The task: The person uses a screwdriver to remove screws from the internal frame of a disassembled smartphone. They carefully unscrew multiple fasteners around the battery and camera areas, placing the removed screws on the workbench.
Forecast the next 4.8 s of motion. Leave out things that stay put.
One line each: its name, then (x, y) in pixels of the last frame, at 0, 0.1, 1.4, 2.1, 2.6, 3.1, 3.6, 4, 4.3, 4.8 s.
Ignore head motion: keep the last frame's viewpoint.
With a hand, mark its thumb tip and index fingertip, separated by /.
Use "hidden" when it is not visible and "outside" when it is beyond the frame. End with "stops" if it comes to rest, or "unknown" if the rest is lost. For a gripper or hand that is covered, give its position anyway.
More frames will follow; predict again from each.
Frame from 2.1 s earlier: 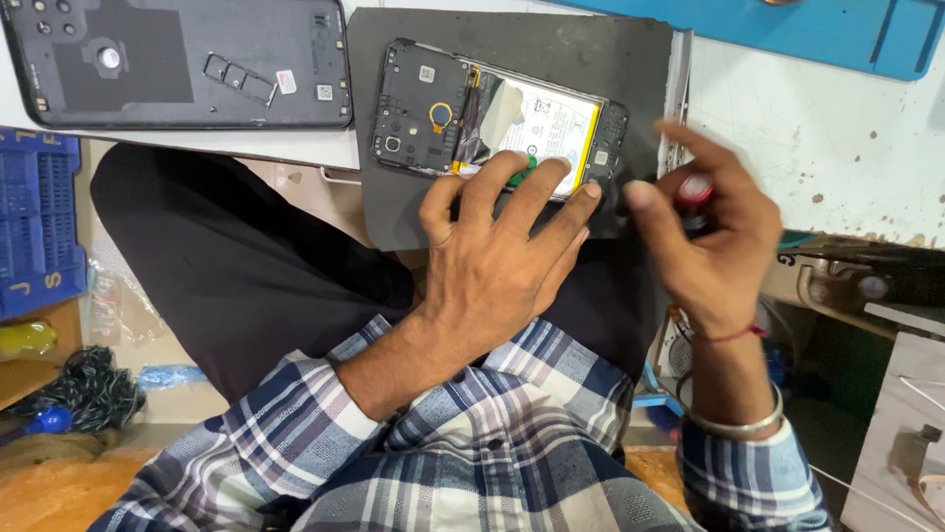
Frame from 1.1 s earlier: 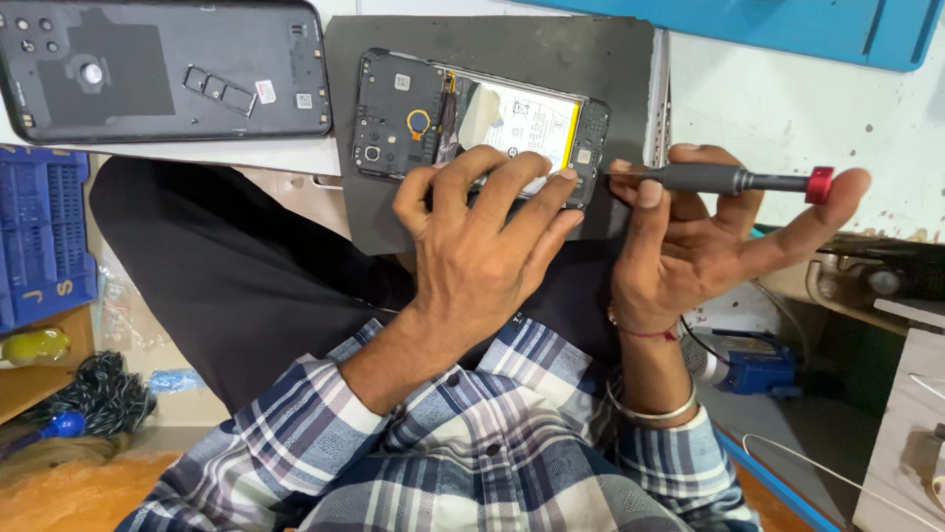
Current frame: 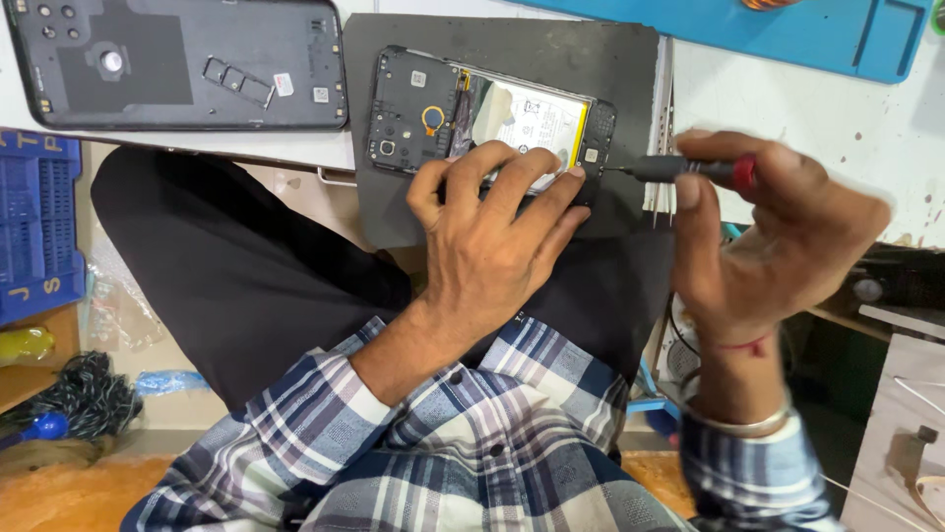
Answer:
grey precision screwdriver with red cap: (682, 170) (680, 157) (676, 148) (674, 146) (730, 133) (341, 63) (236, 82) (206, 109) (191, 97) (657, 45)
left hand: (582, 213)/(573, 173) (582, 212)/(574, 173) (579, 208)/(571, 172) (580, 210)/(571, 172) (565, 224)/(562, 184) (539, 246)/(541, 204) (540, 252)/(538, 212) (538, 243)/(537, 203) (543, 238)/(539, 197) (537, 232)/(541, 198)
right hand: (681, 169)/(785, 133) (671, 165)/(737, 126) (628, 173)/(688, 116) (626, 155)/(685, 121) (683, 167)/(725, 98) (304, 88)/(284, 49) (238, 108)/(190, 94) (217, 112)/(171, 83) (192, 83)/(165, 58) (610, 55)/(626, 49)

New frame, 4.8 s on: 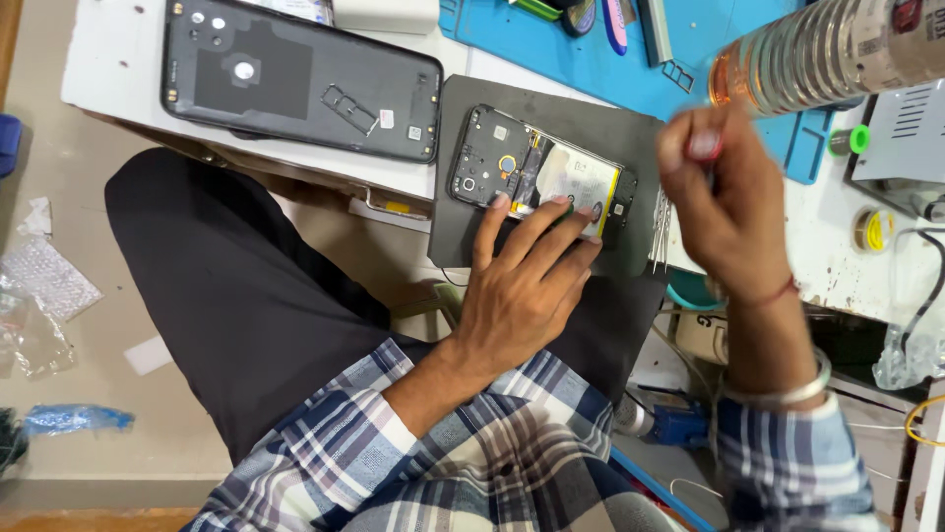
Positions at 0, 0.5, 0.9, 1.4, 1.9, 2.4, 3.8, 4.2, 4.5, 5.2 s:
grey precision screwdriver with red cap: (704, 151) (631, 260) (623, 258) (627, 255) (705, 250) (711, 241) (689, 245) (674, 246) (663, 248) (664, 250)
left hand: (583, 273)/(593, 246) (581, 267)/(596, 235) (582, 268)/(595, 232) (582, 269)/(595, 234) (588, 269)/(595, 247) (604, 255)/(607, 239) (597, 251)/(598, 227) (593, 249)/(594, 226) (590, 246)/(589, 225) (590, 249)/(586, 226)
right hand: (669, 151)/(681, 149) (620, 257)/(624, 240) (620, 259)/(617, 242) (617, 248)/(612, 235) (706, 253)/(729, 213) (670, 243)/(792, 234) (637, 245)/(774, 252) (620, 247)/(750, 251) (618, 247)/(740, 248) (619, 247)/(736, 252)

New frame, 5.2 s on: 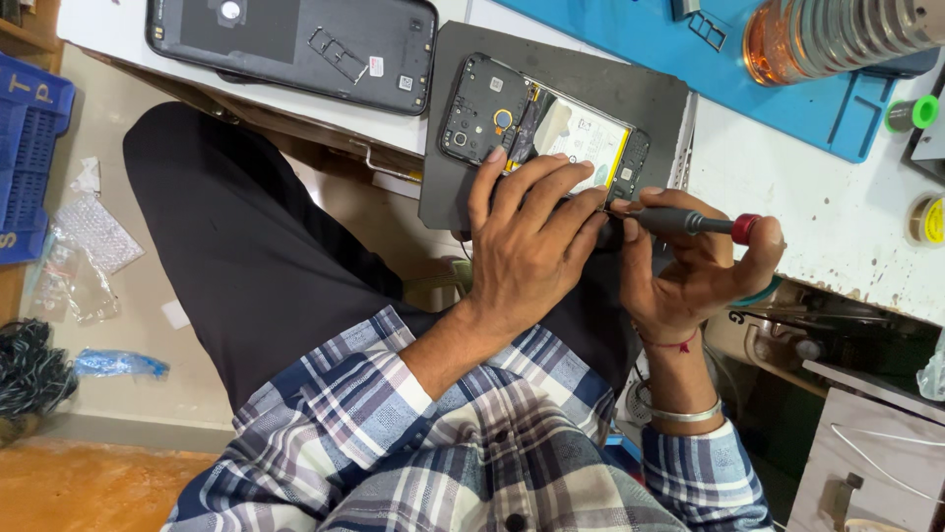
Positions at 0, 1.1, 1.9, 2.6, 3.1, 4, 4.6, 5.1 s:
grey precision screwdriver with red cap: (681, 222) (678, 197) (679, 214) (660, 205) (654, 212) (733, 185) (383, 52) (357, 79)
left hand: (601, 220)/(598, 194) (592, 220)/(596, 198) (593, 220)/(598, 197) (586, 217)/(590, 198) (586, 220)/(591, 198) (589, 233)/(597, 208) (585, 255)/(585, 233) (586, 248)/(585, 224)
right hand: (634, 220)/(761, 222) (646, 219)/(683, 180) (641, 239)/(684, 204) (642, 212)/(693, 194) (647, 217)/(689, 197) (666, 143)/(685, 47) (348, 76)/(334, 47) (360, 96)/(339, 53)

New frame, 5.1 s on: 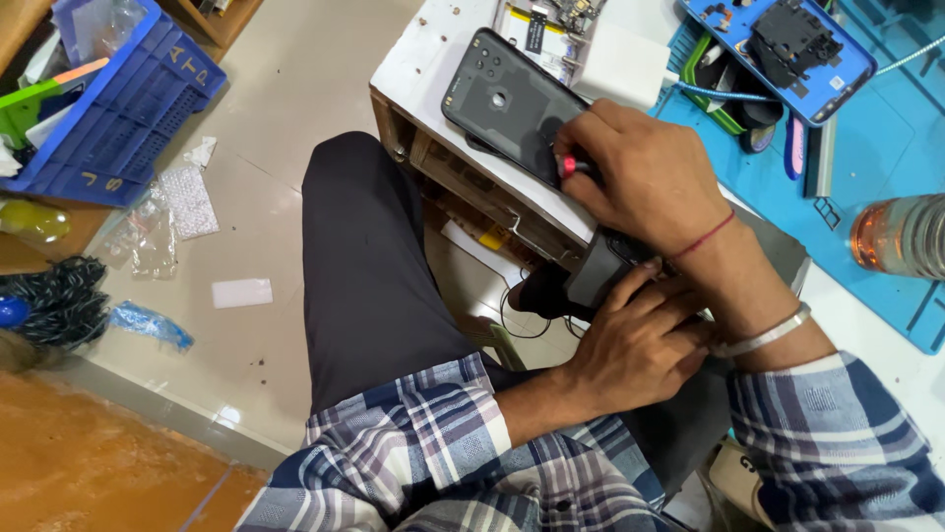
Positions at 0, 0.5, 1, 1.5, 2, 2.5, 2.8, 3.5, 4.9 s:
grey precision screwdriver with red cap: (576, 166) (643, 136) (759, 354) (747, 353) (767, 360) (824, 360) (832, 348) (818, 342) (809, 360)
left hand: (701, 350)/(706, 330) (698, 345)/(706, 327) (724, 339)/(741, 320) (721, 337)/(738, 316) (730, 341)/(741, 316) (734, 345)/(743, 317) (732, 343)/(741, 317) (729, 341)/(737, 316) (721, 338)/(737, 315)
right hand: (570, 177)/(573, 144) (643, 134)/(642, 123) (752, 348)/(757, 344) (735, 342)/(745, 342) (749, 361)/(781, 328) (818, 354)/(900, 378) (782, 343)/(919, 380) (761, 337)/(915, 372) (784, 348)/(849, 373)

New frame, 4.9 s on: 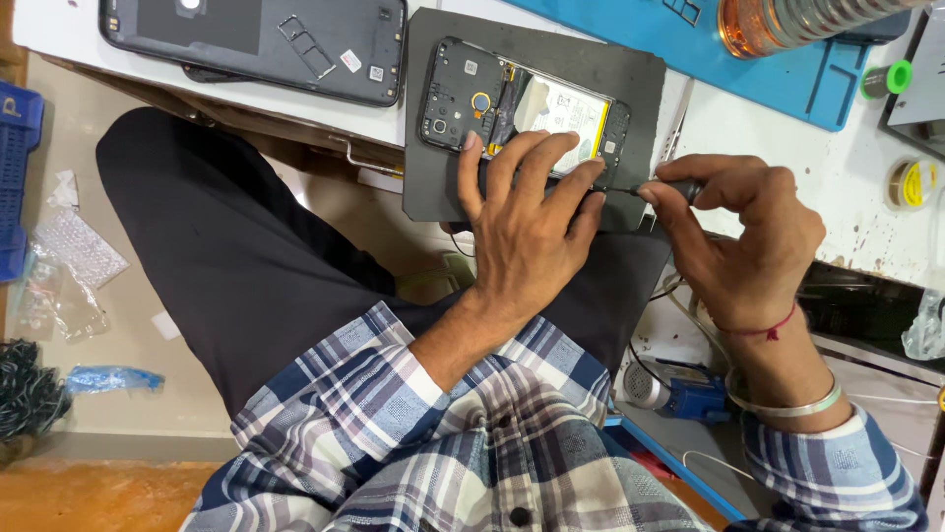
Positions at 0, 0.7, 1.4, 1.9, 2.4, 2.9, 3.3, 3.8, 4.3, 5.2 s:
grey precision screwdriver with red cap: (672, 189) (675, 176) (687, 171) (673, 174) (690, 179) (666, 178) (687, 178) (701, 179) (641, 203) outside
black phone back cover: (253, 31) (253, 31) (253, 31) (253, 31) (253, 31) (253, 31) (253, 31) (253, 31) (253, 31) (211, 63)
left hand: (596, 199)/(598, 167) (600, 200)/(602, 171) (597, 203)/(598, 168) (598, 199)/(598, 167) (604, 193)/(605, 161) (612, 197)/(611, 163) (615, 196)/(615, 163) (621, 194)/(620, 161) (602, 221)/(606, 189) (75, 72)/(26, 50)
right hand: (647, 185)/(713, 186) (644, 191)/(712, 158) (660, 179)/(710, 162) (646, 184)/(697, 158) (652, 184)/(701, 164) (656, 210)/(670, 158) (652, 193)/(697, 161) (665, 202)/(704, 140) (628, 157)/(638, 53) (97, 6)/outside

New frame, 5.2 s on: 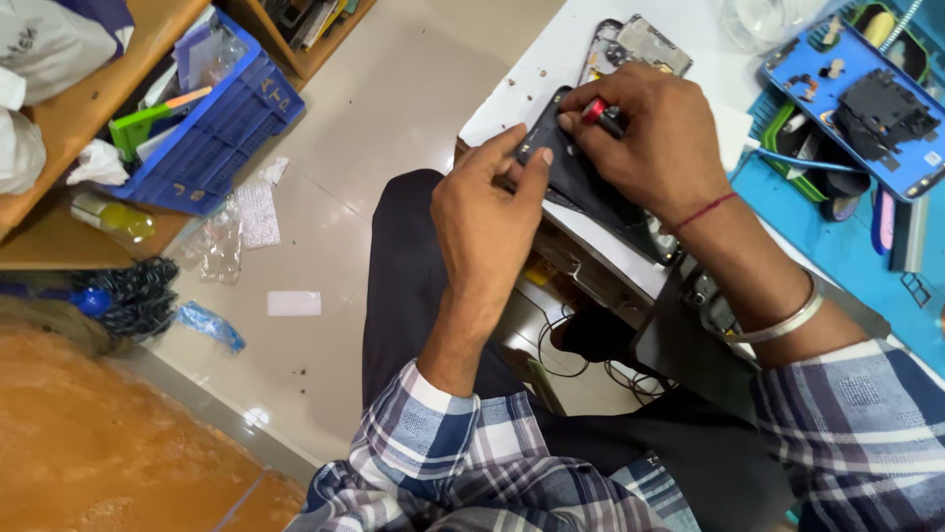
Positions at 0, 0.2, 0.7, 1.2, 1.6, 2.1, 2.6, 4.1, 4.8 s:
grey precision screwdriver with red cap: (604, 117) (599, 119) (591, 121) (611, 127) (603, 138) (601, 122) (896, 288) (835, 527) (872, 423)
left hand: (546, 153)/(520, 125) (540, 155)/(518, 125) (524, 153)/(513, 125) (530, 155)/(516, 128) (530, 154)/(516, 127) (536, 160)/(521, 132) (547, 154)/(527, 120) (764, 478)/(771, 466) (816, 445)/(824, 390)
right hand: (570, 122)/(570, 103) (568, 126)/(565, 107) (566, 131)/(565, 114) (582, 132)/(576, 111) (588, 152)/(571, 130) (592, 129)/(600, 113) (840, 269)/(855, 272) (796, 476)/(818, 473) (847, 394)/(852, 390)

